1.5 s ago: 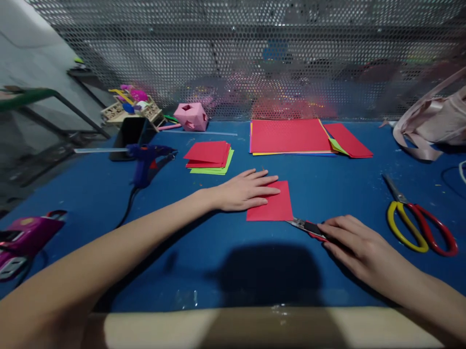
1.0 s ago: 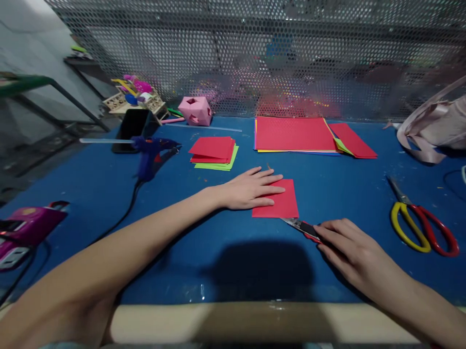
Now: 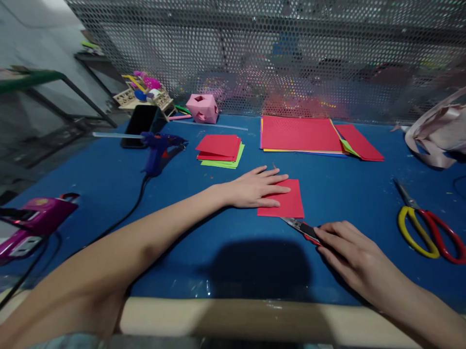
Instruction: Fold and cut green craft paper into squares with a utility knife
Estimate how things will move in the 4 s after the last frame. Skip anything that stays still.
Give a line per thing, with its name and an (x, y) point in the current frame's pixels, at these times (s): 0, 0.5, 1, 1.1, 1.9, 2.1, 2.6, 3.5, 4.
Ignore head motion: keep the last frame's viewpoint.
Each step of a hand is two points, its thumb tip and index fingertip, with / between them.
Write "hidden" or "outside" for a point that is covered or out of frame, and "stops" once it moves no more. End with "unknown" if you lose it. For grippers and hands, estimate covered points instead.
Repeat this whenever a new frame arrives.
red and black utility knife: (312, 233) (308, 232) (305, 232) (304, 232) (300, 231) (299, 231) (294, 229) (291, 229) (306, 211)
right hand: (325, 246)/(310, 232) (323, 246)/(308, 232) (319, 245)/(304, 233) (318, 245)/(303, 233) (312, 244)/(298, 231) (310, 243)/(297, 231) (306, 242)/(293, 230) (302, 240)/(289, 229) (322, 224)/(310, 211)

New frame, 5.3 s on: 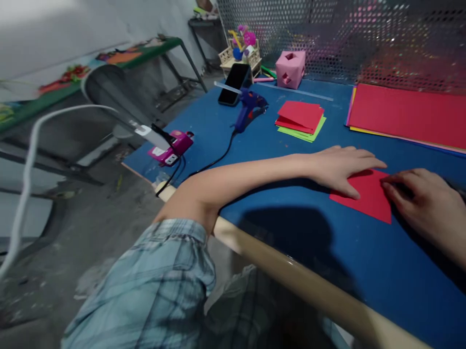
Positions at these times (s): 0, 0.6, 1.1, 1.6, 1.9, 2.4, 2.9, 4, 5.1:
small red paper square: (366, 193) (360, 192) (361, 192) (363, 198) (364, 200) (357, 198) (378, 194) (300, 116) (298, 114)
left hand: (354, 192)/(385, 166) (357, 177)/(382, 160) (348, 196)/(376, 164) (348, 183)/(384, 171) (343, 180)/(351, 183) (343, 183)/(358, 186) (351, 174)/(384, 160) (293, 115)/(295, 96) (351, 131)/(349, 129)
right hand: (389, 183)/(381, 185) (368, 205)/(371, 179) (373, 205)/(386, 171) (390, 191)/(383, 173) (410, 179)/(391, 173) (391, 189)/(380, 186) (415, 184)/(415, 163) (400, 187)/(383, 183) outside

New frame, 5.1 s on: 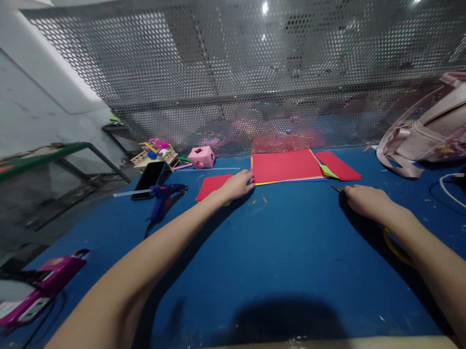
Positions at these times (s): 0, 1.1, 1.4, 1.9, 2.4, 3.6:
red and black utility knife: (342, 193) (362, 204) stops
left hand: (254, 184)/(254, 183) (251, 183)/(255, 170) (250, 184)/(255, 170) (250, 183)/(255, 172) (251, 183)/(254, 184) (255, 172)/(257, 174)

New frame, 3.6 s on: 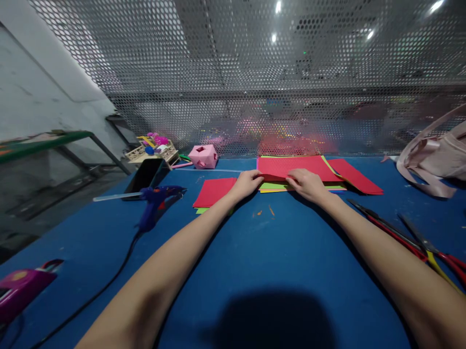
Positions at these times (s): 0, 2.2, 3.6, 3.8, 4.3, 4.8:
large green paper sheet: (277, 186) (273, 183) (273, 183) (273, 183) (274, 180) (309, 182)
left hand: (262, 178)/(264, 180) (261, 188)/(265, 178) stops
right hand: (287, 181)/(287, 177) (281, 189)/(279, 182) (279, 189)/(282, 183) (280, 188)/(282, 182) (282, 189)/(281, 181) (276, 190)/(275, 181)

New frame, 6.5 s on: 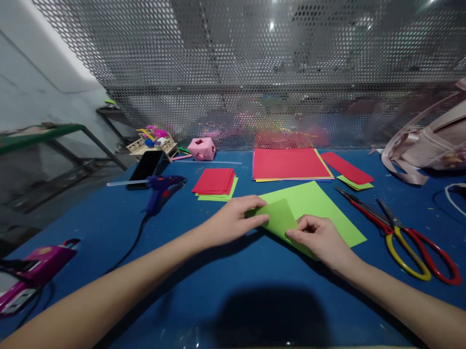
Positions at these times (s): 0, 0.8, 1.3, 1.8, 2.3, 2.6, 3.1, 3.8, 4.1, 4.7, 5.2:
large green paper sheet: (278, 219) (283, 241) (288, 274) (282, 277) (282, 275) (281, 265) (282, 259) (297, 234) (301, 233) (305, 231) (328, 295)
large green paper sheet: (309, 206) (311, 213) (300, 223) (301, 219) (300, 216) (299, 216) (293, 203) (272, 171) stops
left hand: (267, 216)/(268, 214) (266, 229)/(269, 228) (261, 240)/(268, 236) (265, 230)/(269, 224) (264, 271)/(271, 249) (244, 231)/(256, 231) (250, 189)/(254, 180) (239, 188)/(254, 180) (259, 217)/(263, 210) (250, 263)/(273, 255) (260, 319)/(275, 308)
right hand: (285, 231)/(301, 239) (291, 232)/(296, 244) (324, 205)/(323, 213) (286, 295)/(274, 250) (290, 250)/(289, 254) (293, 251)/(290, 252) (289, 247)/(281, 233) (301, 282)/(298, 279) (296, 268)/(297, 275) (294, 264)/(290, 267) (297, 227)/(291, 213)

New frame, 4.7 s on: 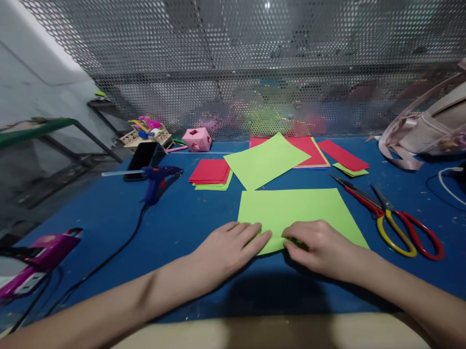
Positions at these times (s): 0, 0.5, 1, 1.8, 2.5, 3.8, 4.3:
large green paper sheet: (299, 215) (318, 271) (319, 269) (308, 239) (298, 239) (295, 232) (295, 234)
left hand: (246, 245)/(267, 238) (254, 292)/(268, 283) (260, 315)/(273, 297) unknown
right hand: (286, 245)/(283, 248) (291, 212)/(286, 199) (287, 204)/(286, 205) (302, 232)/(293, 236) (304, 244)/(290, 252) (301, 249)/(284, 249) (305, 251)/(292, 252)

